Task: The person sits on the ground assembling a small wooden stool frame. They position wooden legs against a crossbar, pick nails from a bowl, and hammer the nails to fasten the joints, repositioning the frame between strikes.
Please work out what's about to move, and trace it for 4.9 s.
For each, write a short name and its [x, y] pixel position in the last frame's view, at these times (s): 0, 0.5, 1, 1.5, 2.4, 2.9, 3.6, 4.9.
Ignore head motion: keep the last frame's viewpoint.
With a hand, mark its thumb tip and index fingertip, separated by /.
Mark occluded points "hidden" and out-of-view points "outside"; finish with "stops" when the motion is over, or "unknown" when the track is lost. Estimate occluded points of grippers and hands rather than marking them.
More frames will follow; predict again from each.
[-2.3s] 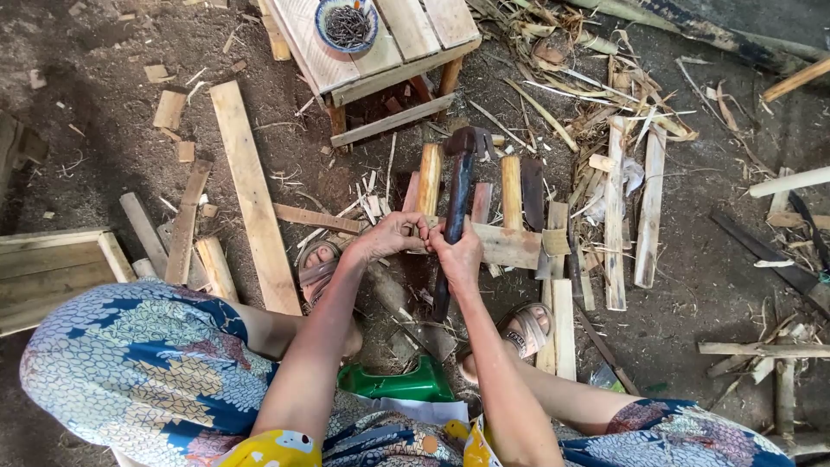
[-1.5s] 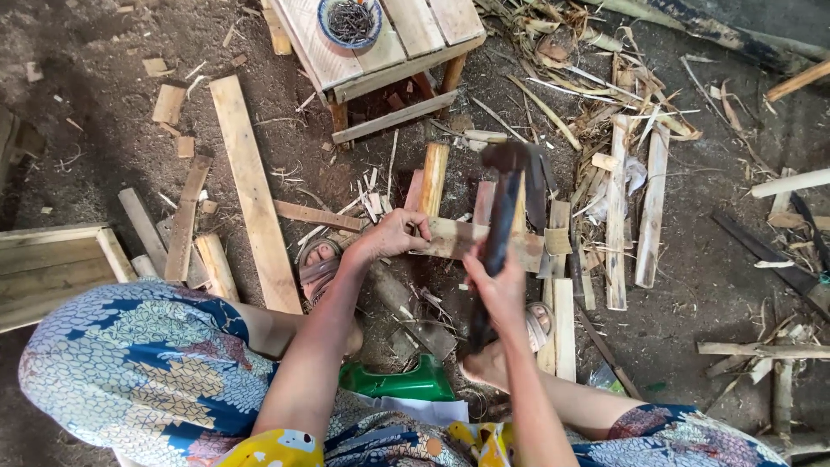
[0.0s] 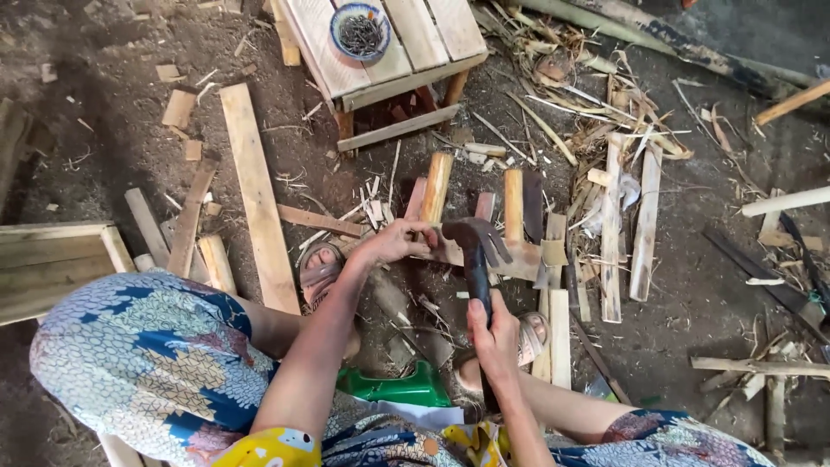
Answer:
claw hammer with black handle: [479, 285] [471, 290] [474, 289] [467, 292] [476, 296] [458, 291] [472, 296] [553, 325]
wooden stool frame with legs and crossbar: [499, 256] [495, 251] [498, 254] [487, 250] [485, 248] [480, 250] stops
left hand: [433, 254]/[440, 243] [424, 253]/[430, 246] [428, 256]/[444, 219] [426, 236]/[438, 219] [424, 237]/[436, 217] [430, 239]/[439, 223] [435, 239]/[439, 227] [440, 216]/[426, 183]
right hand: [473, 300]/[471, 323] [465, 307]/[466, 317] [469, 306]/[471, 317] [463, 313]/[464, 328] [471, 318]/[470, 327] [453, 313]/[460, 319] [465, 316]/[467, 320] [564, 250]/[572, 258]

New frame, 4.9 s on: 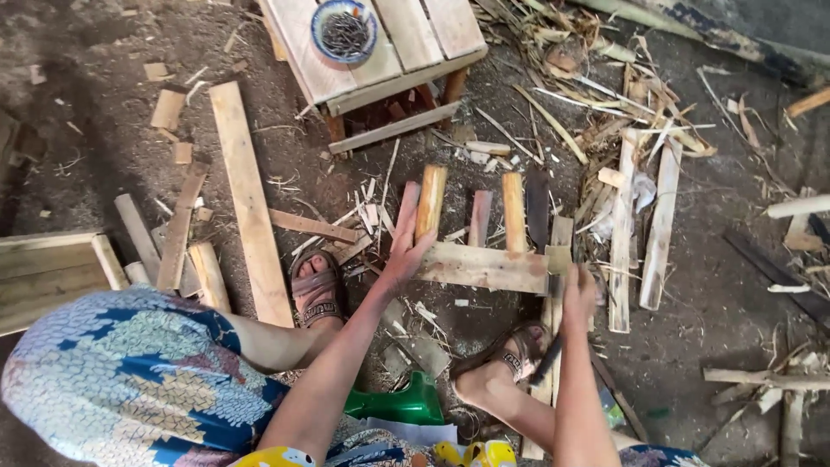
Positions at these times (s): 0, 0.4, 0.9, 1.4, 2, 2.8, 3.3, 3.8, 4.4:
claw hammer with black handle: [558, 340] [574, 312] stops
wooden stool frame with legs and crossbar: [477, 266] [441, 241] [438, 239] [428, 231] [433, 233] [439, 239] [439, 237] [439, 240] [443, 247]
left hand: [438, 229]/[425, 193] [402, 206]/[386, 185] [393, 207]/[385, 195] [377, 199]/[376, 195] [373, 175]/[380, 193] [398, 190]/[397, 197] [394, 190]/[392, 197] [393, 193]/[394, 199] [400, 198]/[398, 201]
right hand: [571, 261]/[581, 267] [499, 229]/[497, 226] [493, 221]/[485, 220] [488, 203]/[481, 215] [501, 219]/[485, 227] [517, 203]/[483, 222] [514, 196]/[488, 210] [521, 211]/[492, 212] [517, 221]/[504, 224]

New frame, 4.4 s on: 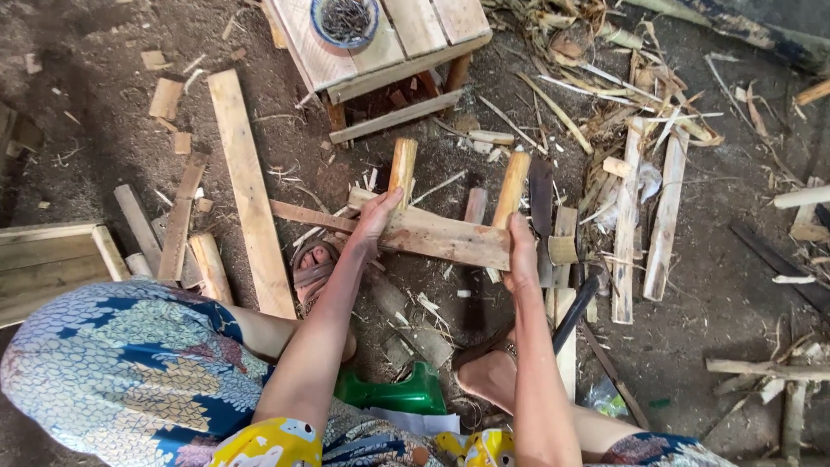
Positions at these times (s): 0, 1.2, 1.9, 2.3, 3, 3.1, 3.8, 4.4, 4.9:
wooden stool frame with legs and crossbar: [445, 239] [451, 244] [448, 245] [448, 248] [459, 254] [460, 253] [455, 262] stops
short thin wooden slat: [362, 200] [362, 200] [391, 212] [381, 144] [496, 180] [494, 185] [482, 186] [500, 169] [493, 175]
left hand: [401, 190]/[399, 193] [420, 184]/[415, 186] [370, 203]/[356, 207] [376, 139]/[365, 122] [488, 192]/[499, 180] [487, 202]/[496, 187] [481, 200]/[491, 187] [502, 173]/[505, 155] [493, 184]/[501, 168]
right hand: [519, 213]/[506, 216] [520, 225]/[508, 225] [520, 223]/[511, 225] [517, 228]/[511, 228] [515, 227]/[508, 223] [515, 227]/[508, 224] [514, 234]/[510, 226] stops

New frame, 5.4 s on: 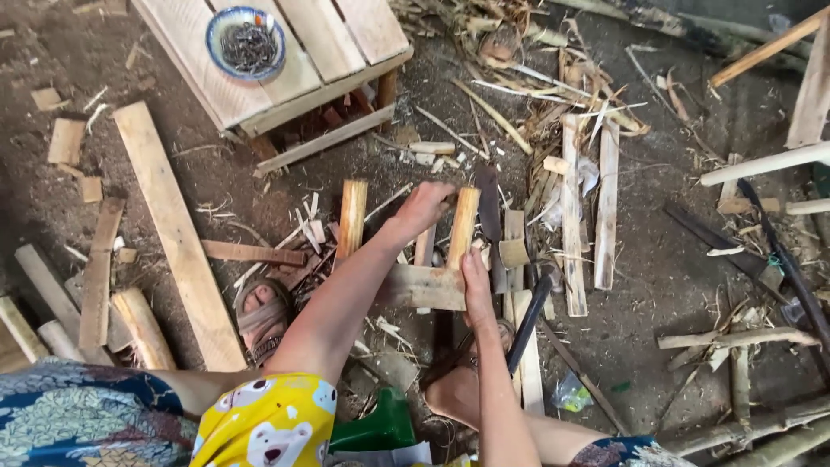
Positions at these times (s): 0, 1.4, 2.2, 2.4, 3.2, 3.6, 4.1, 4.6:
wooden stool frame with legs and crossbar: [418, 287] [420, 279] [404, 275] stops
left hand: [449, 207]/[454, 199] [446, 216]/[454, 207] [457, 267]/[443, 266] [455, 266]/[439, 264] [453, 264]/[433, 262] [455, 273]/[432, 264] [454, 271]/[440, 262] [455, 270]/[439, 261]
right hand: [472, 256]/[469, 247] [468, 244]/[472, 240] [470, 239]/[470, 237] [472, 235]/[459, 245] [478, 270]/[459, 262] [480, 269]/[459, 262] [492, 241]/[473, 236] [504, 246]/[465, 244]

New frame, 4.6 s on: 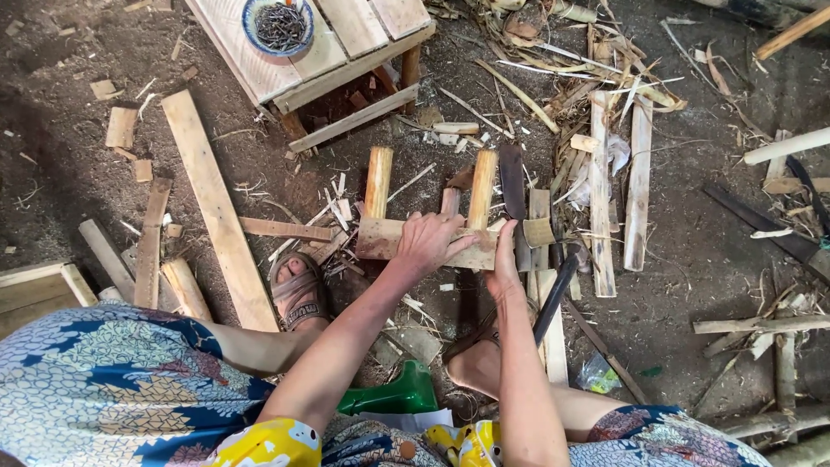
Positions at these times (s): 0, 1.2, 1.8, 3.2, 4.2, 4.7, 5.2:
left hand: [472, 238]/[457, 231] [473, 242]/[453, 237] [394, 187]/[351, 155] [391, 181]/[383, 183] [372, 166]/[350, 157] [484, 243]/[494, 221] [484, 251]/[482, 230]
right hand: [522, 216]/[484, 218] [505, 219]/[480, 223] [501, 217]/[480, 222] [505, 213]/[483, 221] [504, 215]/[487, 221] [505, 222]/[489, 226] [516, 204]/[503, 215]

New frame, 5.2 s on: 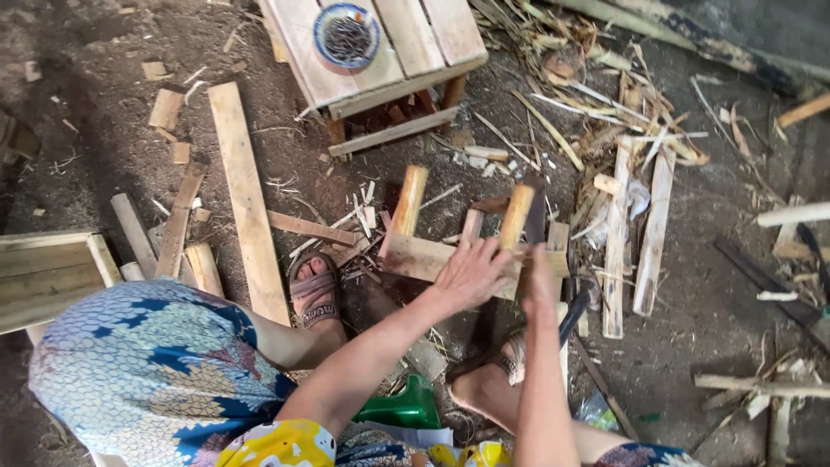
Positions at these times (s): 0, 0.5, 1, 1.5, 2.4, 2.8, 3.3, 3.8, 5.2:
wooden stool frame with legs and crossbar: [451, 265] [439, 265] [434, 264] [445, 278] [444, 251] stops
left hand: [505, 277]/[506, 256] [509, 277]/[511, 263] [507, 275]/[504, 263] [518, 294]/[522, 267] [516, 273]/[512, 260] [502, 276]/[504, 254] [492, 274]/[502, 257] [503, 275]/[503, 263] [504, 271]/[502, 264]
right hand: [541, 234]/[525, 242] [443, 90]/[441, 87] [369, 45]/[368, 43] [365, 44]/[367, 43] [485, 96]/[486, 86] [562, 249]/[564, 246] [519, 274]/[523, 269] [510, 271]/[512, 269] [553, 324]/[562, 330]

